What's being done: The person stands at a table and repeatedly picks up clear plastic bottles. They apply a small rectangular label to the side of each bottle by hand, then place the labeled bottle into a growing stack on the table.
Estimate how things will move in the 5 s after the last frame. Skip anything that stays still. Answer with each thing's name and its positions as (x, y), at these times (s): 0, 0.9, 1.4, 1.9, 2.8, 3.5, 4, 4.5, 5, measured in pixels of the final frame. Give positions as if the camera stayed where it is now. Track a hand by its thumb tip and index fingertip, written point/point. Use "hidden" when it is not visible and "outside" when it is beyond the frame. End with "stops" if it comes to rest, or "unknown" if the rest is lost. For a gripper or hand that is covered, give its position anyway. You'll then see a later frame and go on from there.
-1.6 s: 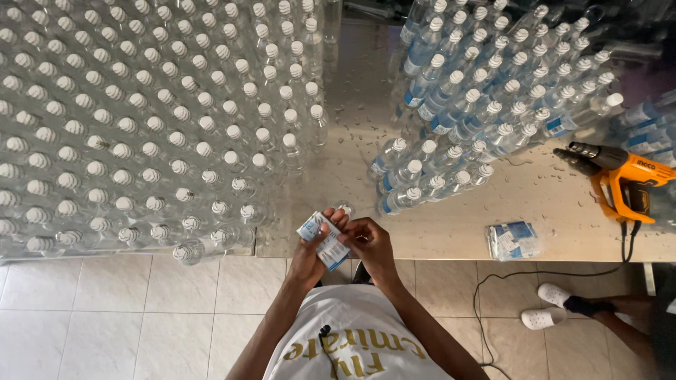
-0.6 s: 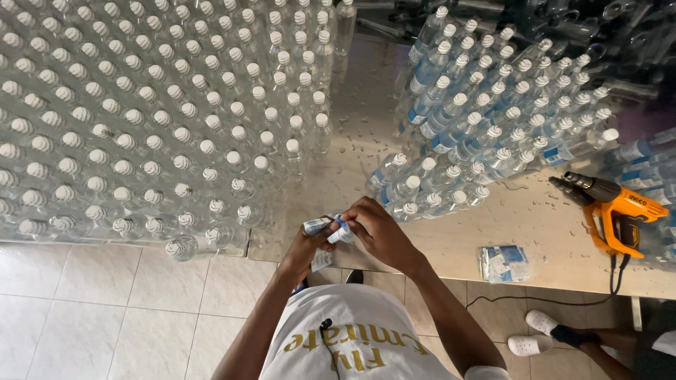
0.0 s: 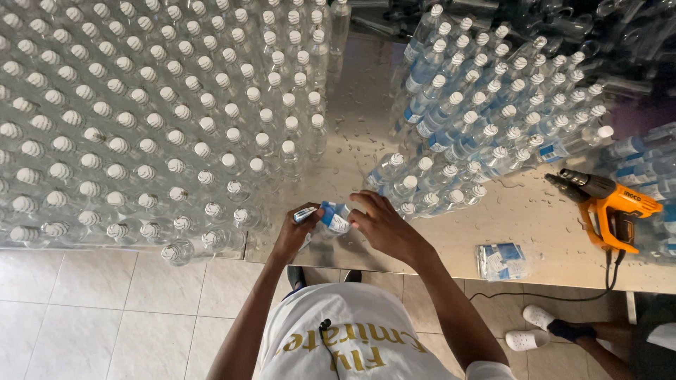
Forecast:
stack of blue and white labels: (304, 216) (309, 231) (310, 235) (334, 223) (277, 270) (321, 253) (318, 250) (323, 248) (324, 242)
clear bottle with white cap: (335, 225) (339, 228) (336, 228) (351, 213) (381, 198) stops
clear bottle with white cap: (246, 218) (246, 218) (246, 218) (246, 218) (250, 223) (346, 218) stops
blue and white sleeve label: (335, 217) (337, 233) (333, 235) (342, 220) hidden (372, 203) stops
blue and white sleeve label: hidden hidden hidden hidden hidden (326, 257) (326, 251) (339, 240) (331, 242)
left hand: (323, 211)/(327, 212) (328, 234)/(325, 217) (327, 239)/(320, 220) (351, 224)/(337, 211) (277, 245)/(280, 248) (327, 237)/(334, 223) (316, 232)/(324, 220) (314, 225)/(326, 222) (286, 217)/(326, 208)
right hand: (355, 225)/(358, 225) (336, 242)/(340, 207) (333, 242)/(338, 217) (364, 261)/(362, 239) (254, 237)/(262, 209) (356, 239)/(354, 236) (335, 249)/(340, 246) (353, 236)/(349, 229) (344, 236)/(342, 229)

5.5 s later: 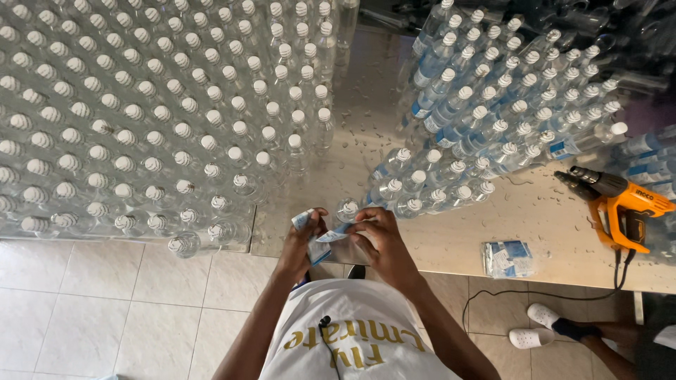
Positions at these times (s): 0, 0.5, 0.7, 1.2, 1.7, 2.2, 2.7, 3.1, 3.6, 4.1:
stack of blue and white labels: (312, 236) (323, 227) (314, 208) (318, 204) (324, 213) (319, 222) (325, 224) stops
blue and white sleeve label: (335, 233) (346, 229) (344, 212) (346, 208) (346, 217) (343, 221) stops
left hand: (315, 213)/(326, 213) (343, 223)/(345, 220) (334, 205)/(337, 205) (337, 201)/(341, 197) (346, 222)/(344, 197) (338, 226)/(336, 209) (334, 226)/(332, 212) (335, 227)/(332, 212) (337, 222)/(333, 210) (339, 229)/(332, 212)
right hand: (353, 234)/(350, 234) (352, 226)/(353, 224) (363, 219)/(362, 217) (358, 220)/(360, 219) (350, 226)/(359, 188) (344, 230)/(350, 205) (341, 229)/(349, 206) (341, 227)/(349, 206) (341, 231)/(349, 207) (351, 235)/(359, 210)

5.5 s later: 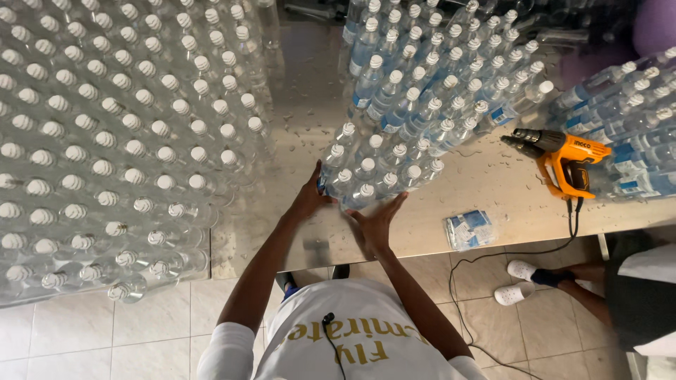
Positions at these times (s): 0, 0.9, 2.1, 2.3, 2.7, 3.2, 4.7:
stack of blue and white labels: (321, 184) (354, 140) (251, 267) (252, 259) (279, 245) (290, 248) (275, 187)
clear bottle with white cap: (339, 184) (384, 149) hidden hidden hidden hidden hidden
clear bottle with white cap: (332, 164) (366, 130) hidden hidden hidden hidden hidden
clear bottle with white cap: (236, 169) (236, 169) (251, 170) (263, 184) (311, 206) stops
blue and white sleeve label: hidden hidden hidden hidden (284, 235) (297, 239) (307, 185)
blue-labeled bottle with white cap: (358, 197) (405, 160) hidden hidden hidden hidden hidden
blue-labeled bottle with white cap: (382, 188) (430, 152) hidden hidden hidden hidden hidden
left hand: (342, 201)/(321, 158) (375, 151)/(350, 116) (247, 251)/(254, 233) (245, 241)/(255, 226) (273, 223)/(288, 214) (283, 226)/(294, 216) (293, 180)/(297, 177)
right hand: (349, 215)/(406, 190) (378, 165)/(436, 162) (246, 184)/(264, 161) (256, 197)/(273, 175) (310, 223)/(334, 197) (302, 238)/(306, 235) (326, 189)/(326, 191)

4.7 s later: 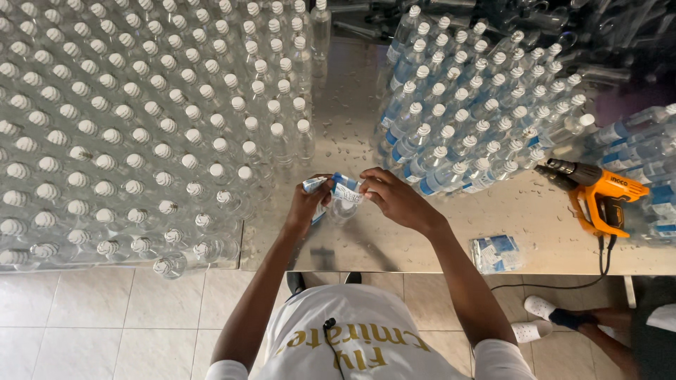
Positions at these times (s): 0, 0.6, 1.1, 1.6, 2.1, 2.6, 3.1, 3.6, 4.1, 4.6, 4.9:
stack of blue and white labels: (315, 188) (316, 200) (317, 214) (322, 215) (323, 216) (323, 216) (325, 215) (341, 211) (353, 212) (318, 229) (282, 253)
clear bottle with white cap: (343, 205) (343, 207) (345, 206) (345, 206) (344, 207) (343, 209) (345, 208) (366, 208) (380, 206) (419, 188) (421, 183)
blue and white sleeve label: (346, 189) (343, 204) (344, 203) (343, 212) (342, 216) (340, 217) (341, 216) (360, 215) (374, 213) (410, 194) (410, 188)
left hand: (333, 182)/(336, 181) (332, 200)/(336, 191) (335, 211)/(331, 196) (342, 215)/(333, 195) (339, 224)/(331, 204) (336, 222)/(330, 206) (334, 222)/(333, 207) (351, 215)/(350, 206) (360, 212)/(360, 207) (324, 210)/(327, 207) (279, 238)/(284, 224)
right hand: (366, 194)/(365, 196) (355, 219)/(354, 215) (347, 219)/(358, 177) (347, 222)/(350, 180) (348, 222)/(346, 189) (345, 220)/(343, 199) (328, 233)/(351, 196) (354, 226)/(376, 192) (365, 221)/(384, 196) (393, 201)/(429, 194) (337, 200)/(348, 184)

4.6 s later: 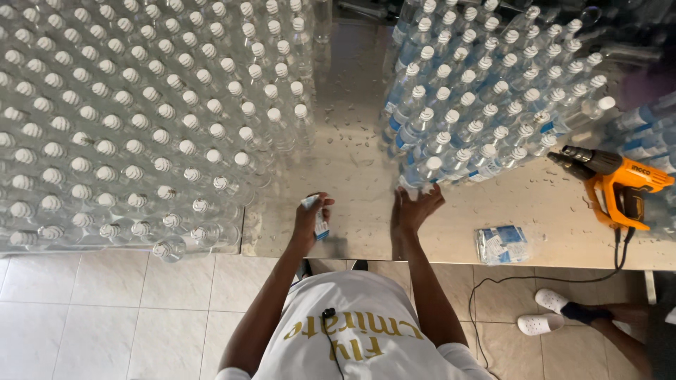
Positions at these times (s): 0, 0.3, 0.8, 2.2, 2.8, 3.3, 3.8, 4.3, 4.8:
stack of blue and white labels: (317, 216) (280, 239) (279, 242) (317, 234) (307, 234) (320, 225) (316, 208) (324, 174) (323, 176)
clear bottle with white cap: (303, 127) (303, 127) (299, 126) (350, 197) stops
blue and white sleeve label: hidden hidden (282, 245) (327, 224) (329, 233) (351, 231) (339, 218) (355, 186) (353, 191)
left hand: (323, 197)/(326, 194) (277, 225)/(283, 211) (277, 223)/(287, 211) (309, 213)/(321, 203) (310, 209)/(319, 209) (341, 226)/(342, 220) (339, 207)/(347, 202) (344, 173)/(347, 166) (339, 175)/(344, 170)
right hand: (393, 189)/(431, 182) (336, 187)/(347, 171) (290, 151)/(312, 125) (339, 227)/(343, 224) (341, 227)/(339, 221) (351, 220)/(344, 203) (360, 217)/(351, 217) (366, 201)/(376, 197) (366, 205)/(371, 201)

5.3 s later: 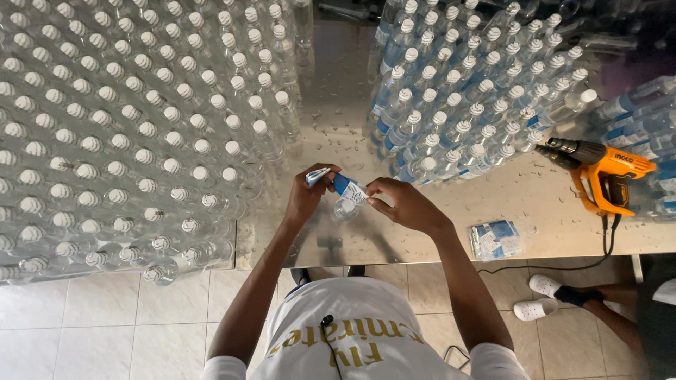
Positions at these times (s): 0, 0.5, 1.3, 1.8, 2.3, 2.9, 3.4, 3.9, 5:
stack of blue and white labels: (317, 176) (319, 185) (320, 204) (320, 209) (317, 217) (331, 215) (359, 212) (303, 232) (269, 258)
clear bottle with white cap: (346, 206) (346, 206) (346, 209) (346, 209) (347, 210) (361, 206) (398, 188) (390, 164) (390, 164)
clear bottle with white cap: (238, 185) (238, 185) (238, 185) (238, 185) (238, 185) (238, 185) (238, 185) (238, 185) (298, 203)
blue and white sleeve label: (350, 190) (345, 205) (345, 211) (344, 216) (344, 218) (357, 213) (391, 195) (381, 172) (381, 172)
left hand: (335, 173)/(341, 168) (334, 187)/(341, 182) (337, 204)/(339, 195) (333, 205)/(336, 200) (328, 215)/(330, 215) (344, 208)/(346, 215) (371, 192)/(371, 191) (307, 211)/(312, 205) (259, 239)/(274, 223)
right hand: (371, 202)/(367, 198) (360, 216)/(362, 214) (353, 221)/(353, 183) (347, 223)/(352, 180) (343, 228)/(349, 189) (353, 225)/(368, 187) (374, 202)/(402, 186) (363, 192)/(373, 173) (292, 218)/(306, 190)

